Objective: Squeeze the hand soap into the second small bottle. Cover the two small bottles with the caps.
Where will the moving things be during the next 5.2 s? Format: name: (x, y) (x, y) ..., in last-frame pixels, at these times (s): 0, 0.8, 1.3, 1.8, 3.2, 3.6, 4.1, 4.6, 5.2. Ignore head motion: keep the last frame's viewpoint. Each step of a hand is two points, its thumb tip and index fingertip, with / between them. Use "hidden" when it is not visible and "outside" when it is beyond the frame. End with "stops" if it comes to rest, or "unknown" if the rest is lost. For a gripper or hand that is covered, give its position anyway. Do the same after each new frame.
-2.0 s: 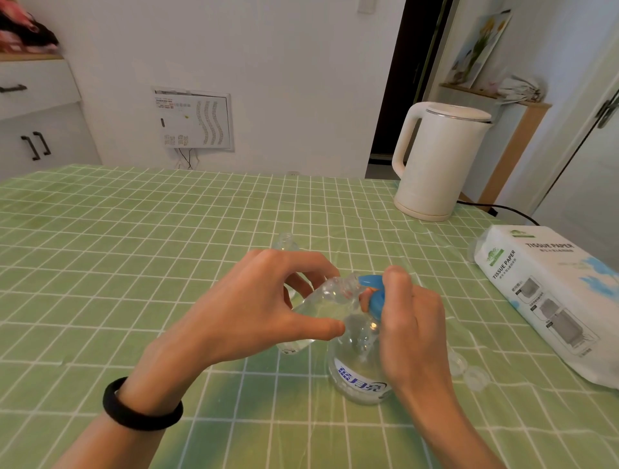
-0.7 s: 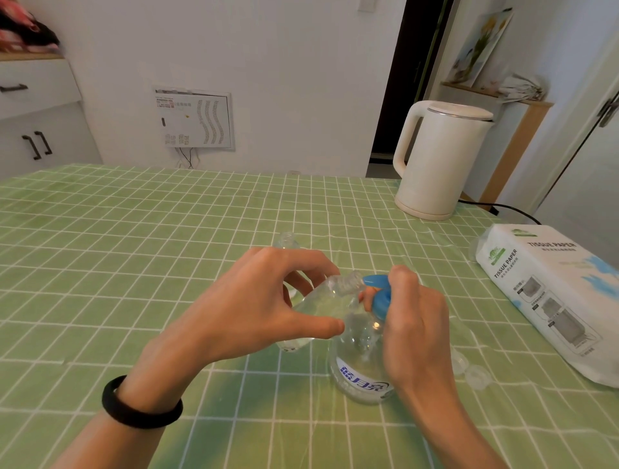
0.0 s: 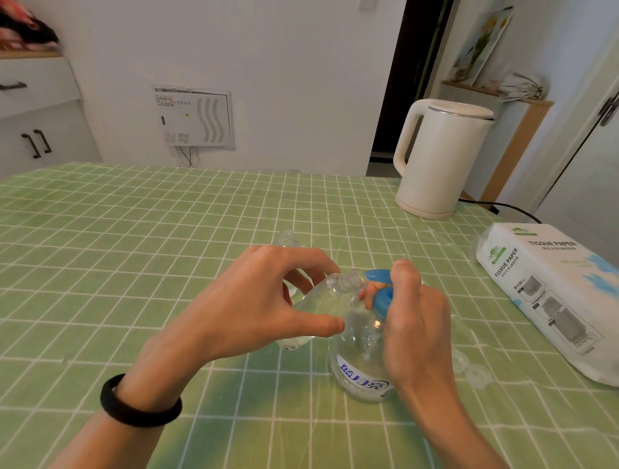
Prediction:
hand soap bottle with blue pump: (364, 348) (364, 348) (363, 349) (362, 340) (363, 275) stops
small clear bottle: (319, 307) (319, 306) (323, 306) (328, 310) (295, 369) (303, 363) (307, 361) (314, 373) (310, 370)
small translucent cap: (478, 376) (478, 376) (478, 376) (478, 376) (486, 375) (349, 295) (382, 305) (357, 332) (349, 352)
left hand: (346, 325)/(345, 286) (346, 324)/(345, 287) (344, 323)/(343, 286) (341, 327)/(342, 289) (310, 381)/(307, 339) (315, 380)/(310, 332) (329, 385)/(323, 337) (340, 398)/(337, 343) (336, 399)/(334, 347)
right hand: (402, 267)/(368, 319) (403, 266)/(372, 322) (412, 262)/(369, 319) (413, 257)/(357, 297) (463, 375)/(471, 377) (339, 304)/(332, 279) (378, 315)/(377, 293) (352, 348)/(357, 317) (342, 368)/(345, 299)

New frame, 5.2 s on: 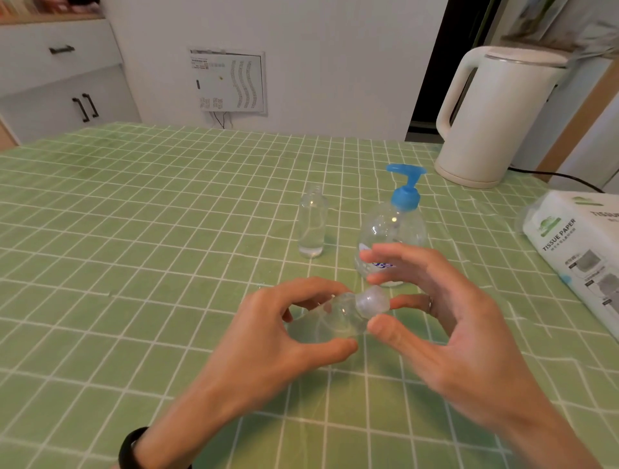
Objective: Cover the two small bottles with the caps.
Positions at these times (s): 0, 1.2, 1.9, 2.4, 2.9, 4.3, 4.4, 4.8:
small clear bottle: (331, 318) (329, 320) (326, 316) (203, 240) (212, 240) stops
small clear bottle: (311, 221) (311, 221) (311, 221) (311, 221) (311, 221) (324, 310) (324, 311) (328, 328)
small translucent cap: (372, 302) (372, 307) (366, 305) (187, 209) (200, 206) stops
small translucent cap: (491, 331) (491, 331) (491, 331) (491, 331) hidden hidden (410, 276) (381, 296)
left hand: (356, 349)/(357, 300) (354, 351)/(353, 300) (352, 346)/(343, 304) (219, 247)/(204, 211) (235, 225)/(187, 183) (352, 339)/(326, 291) (351, 339)/(328, 293) (350, 353)/(341, 307)
right hand: (365, 316)/(372, 250) (375, 320)/(365, 278) (355, 307)/(355, 299) (450, 306)/(459, 279) (443, 296)/(438, 292) (402, 279)/(404, 271) (410, 277)/(419, 268) (382, 300)/(377, 274)

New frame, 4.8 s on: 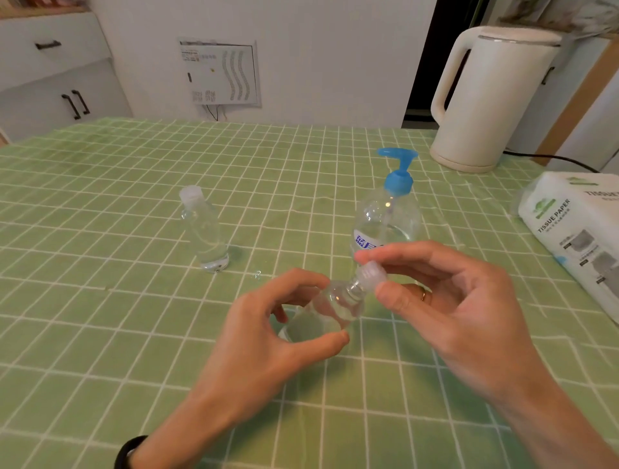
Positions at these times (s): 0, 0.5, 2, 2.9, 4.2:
small clear bottle: (324, 313) (324, 319) (325, 318) (330, 321) (248, 243)
small translucent cap: (371, 277) (372, 290) (369, 292) (375, 301) (240, 210)
left hand: (345, 336)/(336, 292) (350, 340)/(342, 292) (349, 344)/(342, 296) (354, 349)/(348, 300) (266, 255)/(254, 224)
right hand: (374, 282)/(369, 257) (369, 286)/(370, 249) (360, 301)/(359, 278) (368, 309)/(371, 286) (366, 276)/(364, 262)

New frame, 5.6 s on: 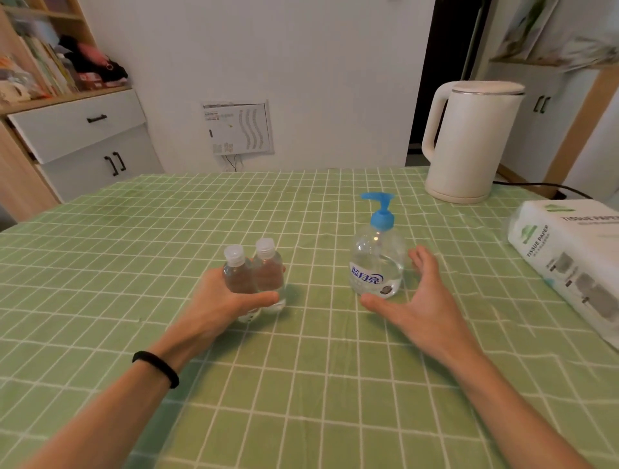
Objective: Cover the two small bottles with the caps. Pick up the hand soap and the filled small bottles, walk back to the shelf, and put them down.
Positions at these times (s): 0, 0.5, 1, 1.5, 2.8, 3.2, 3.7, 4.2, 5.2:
hand soap bottle with blue pump: (377, 255) (382, 260) (278, 413) hidden hidden hidden hidden hidden outside
small clear bottle: (241, 284) (191, 374) outside hidden hidden hidden hidden hidden outside
small clear bottle: (269, 277) (231, 357) outside hidden hidden hidden hidden hidden outside
small translucent cap: (234, 254) (169, 333) outside hidden hidden hidden hidden hidden outside
small translucent cap: (265, 248) (214, 308) outside hidden hidden hidden hidden hidden outside
left hand: (284, 303)/(275, 271) (247, 390)/(238, 335) outside unknown
right hand: (352, 300)/(404, 238) (354, 293)/(387, 255) outside/(271, 376) unknown

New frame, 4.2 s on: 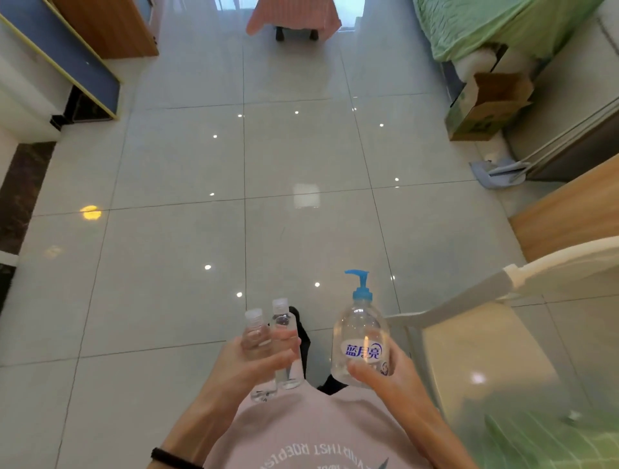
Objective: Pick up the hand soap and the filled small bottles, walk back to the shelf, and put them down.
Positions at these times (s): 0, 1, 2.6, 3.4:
hand soap bottle with blue pump: (361, 339) (489, 176) outside outside
small clear bottle: (257, 356) (426, 138) outside outside
small clear bottle: (285, 344) (446, 145) outside outside
small translucent cap: (253, 316) (437, 118) outside outside
small translucent cap: (280, 306) (457, 125) outside outside
left hand: (295, 359)/(294, 333) (452, 153)/(449, 150) outside outside
right hand: (345, 369)/(353, 336) (474, 176)/(475, 179) outside outside

